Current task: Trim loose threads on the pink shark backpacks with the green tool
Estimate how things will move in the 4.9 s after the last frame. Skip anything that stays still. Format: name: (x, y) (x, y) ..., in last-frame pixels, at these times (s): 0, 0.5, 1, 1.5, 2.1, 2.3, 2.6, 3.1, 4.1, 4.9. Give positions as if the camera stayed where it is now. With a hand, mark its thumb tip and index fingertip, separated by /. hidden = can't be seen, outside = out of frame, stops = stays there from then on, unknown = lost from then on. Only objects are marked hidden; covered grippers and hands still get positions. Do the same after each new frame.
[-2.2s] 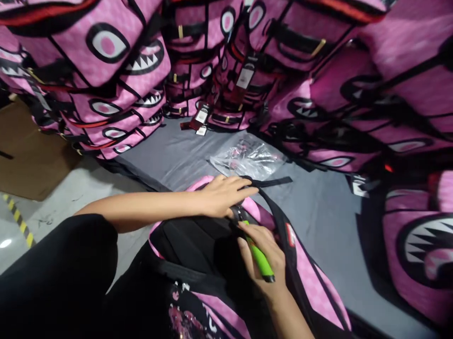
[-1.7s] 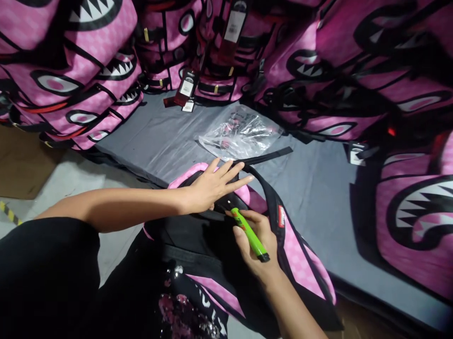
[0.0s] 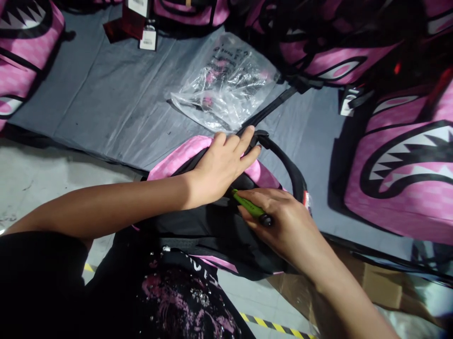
left hand: (227, 171)/(258, 146) (227, 170)/(257, 146) (228, 166)/(257, 147) (226, 167)/(257, 146) (226, 171)/(260, 147) (227, 170)/(261, 145) (228, 169)/(260, 146) (236, 172)/(259, 146) (232, 171)/(258, 148) (226, 167)/(256, 149)
right hand: (240, 206)/(232, 196) (241, 206)/(233, 195) (236, 201)/(230, 193) (235, 202)/(226, 193) (244, 203)/(230, 194) (244, 204)/(231, 194) (241, 201)/(234, 191) (236, 196)/(232, 190) stops

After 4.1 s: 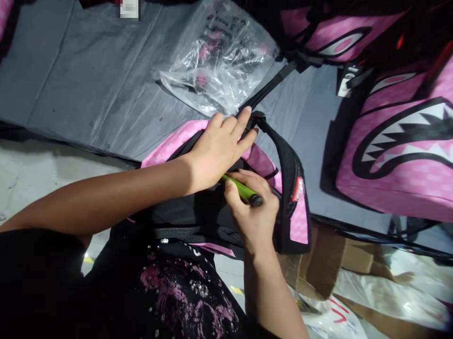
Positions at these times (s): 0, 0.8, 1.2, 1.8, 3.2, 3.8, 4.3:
green pen-shaped trimming tool: (242, 189) (245, 192) (244, 191) (231, 200) (197, 201) (191, 200) (199, 200)
pink shark backpack: (223, 191) (224, 193) (225, 196) (231, 212) (213, 224) (204, 217) (204, 213)
left hand: (229, 157)/(256, 132) (223, 153)/(254, 132) (223, 153)/(256, 134) (191, 174)/(233, 124) (162, 165)/(189, 118) (161, 161)/(187, 123) (160, 161)/(188, 124)
right hand: (232, 182)/(229, 177) (231, 183)/(229, 180) (234, 183)/(231, 180) (217, 197)/(214, 193) (186, 198)/(184, 189) (184, 200)/(178, 189) (186, 202)/(182, 191)

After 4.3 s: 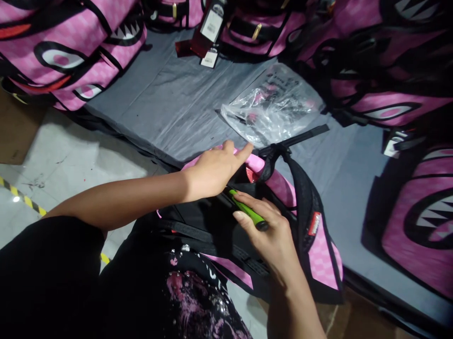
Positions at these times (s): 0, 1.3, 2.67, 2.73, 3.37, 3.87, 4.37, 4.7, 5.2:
green pen-shaped trimming tool: (248, 210) (247, 206) (251, 208) (248, 208) (248, 203) (276, 128) (257, 127) (267, 130) (286, 135)
pink shark backpack: (248, 224) (248, 219) (247, 218) (247, 218) (249, 219) (243, 214) (242, 199) (241, 197) (245, 221)
right hand: (234, 209)/(232, 199) (237, 202)/(235, 195) (237, 201)/(235, 194) (237, 201)/(235, 194) (239, 200)/(236, 194) (275, 134)/(262, 126) (255, 128)/(259, 116) (263, 128)/(262, 126) (295, 133)/(289, 135)

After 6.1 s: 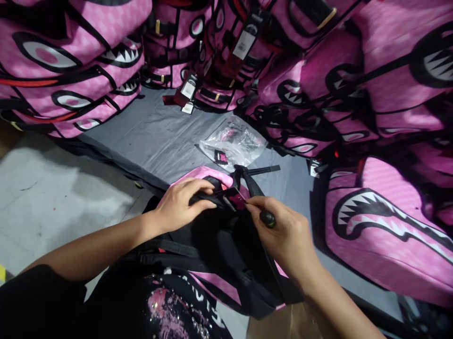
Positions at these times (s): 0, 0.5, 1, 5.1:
green pen-shaped trimming tool: (266, 218) (243, 213) hidden hidden
pink shark backpack: (219, 243) (214, 235) (217, 231) hidden
small black and pink label: (236, 199) (223, 202) (208, 205) hidden
left hand: (213, 204)/(213, 188) (189, 206)/(198, 203) (189, 204)/(186, 182) outside
right hand: (250, 204)/(245, 205) (241, 211)/(229, 207) (222, 208)/(215, 211) unknown

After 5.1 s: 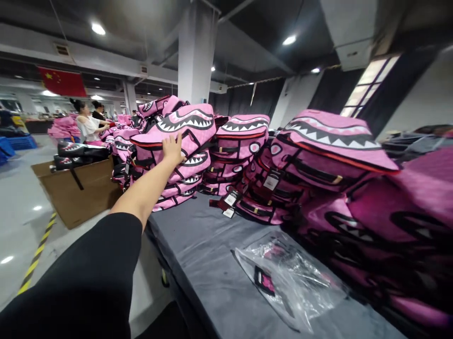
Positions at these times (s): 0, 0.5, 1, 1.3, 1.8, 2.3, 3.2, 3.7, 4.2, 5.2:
pink shark backpack: (177, 132) (171, 116) (209, 331) (198, 330) (206, 338) outside outside (232, 333) (235, 323) (235, 318)
left hand: (184, 156)/(178, 133) (160, 110)/(158, 112) (153, 271)/(161, 274) (194, 317)/(200, 284) (271, 337)/(264, 316) (296, 326)/(278, 297) outside outside outside outside

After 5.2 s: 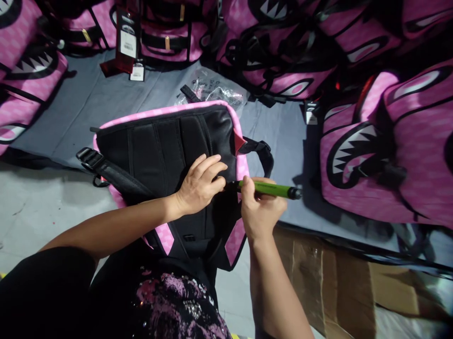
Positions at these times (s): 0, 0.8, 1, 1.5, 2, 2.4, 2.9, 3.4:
green pen-shaped trimming tool: (268, 188) (254, 177) (274, 180) (254, 174) (250, 162) (255, 163) (255, 176) (264, 178)
pink shark backpack: (173, 179) (172, 175) (171, 175) (171, 173) (174, 169) (174, 168) (172, 174) (171, 176)
right hand: (244, 177)/(243, 183) (233, 173)/(236, 179) (250, 171)/(250, 179) (228, 173)/(234, 177) (223, 168)/(238, 181) (231, 168)/(238, 177) (229, 175)/(233, 177) (235, 176)/(237, 177)

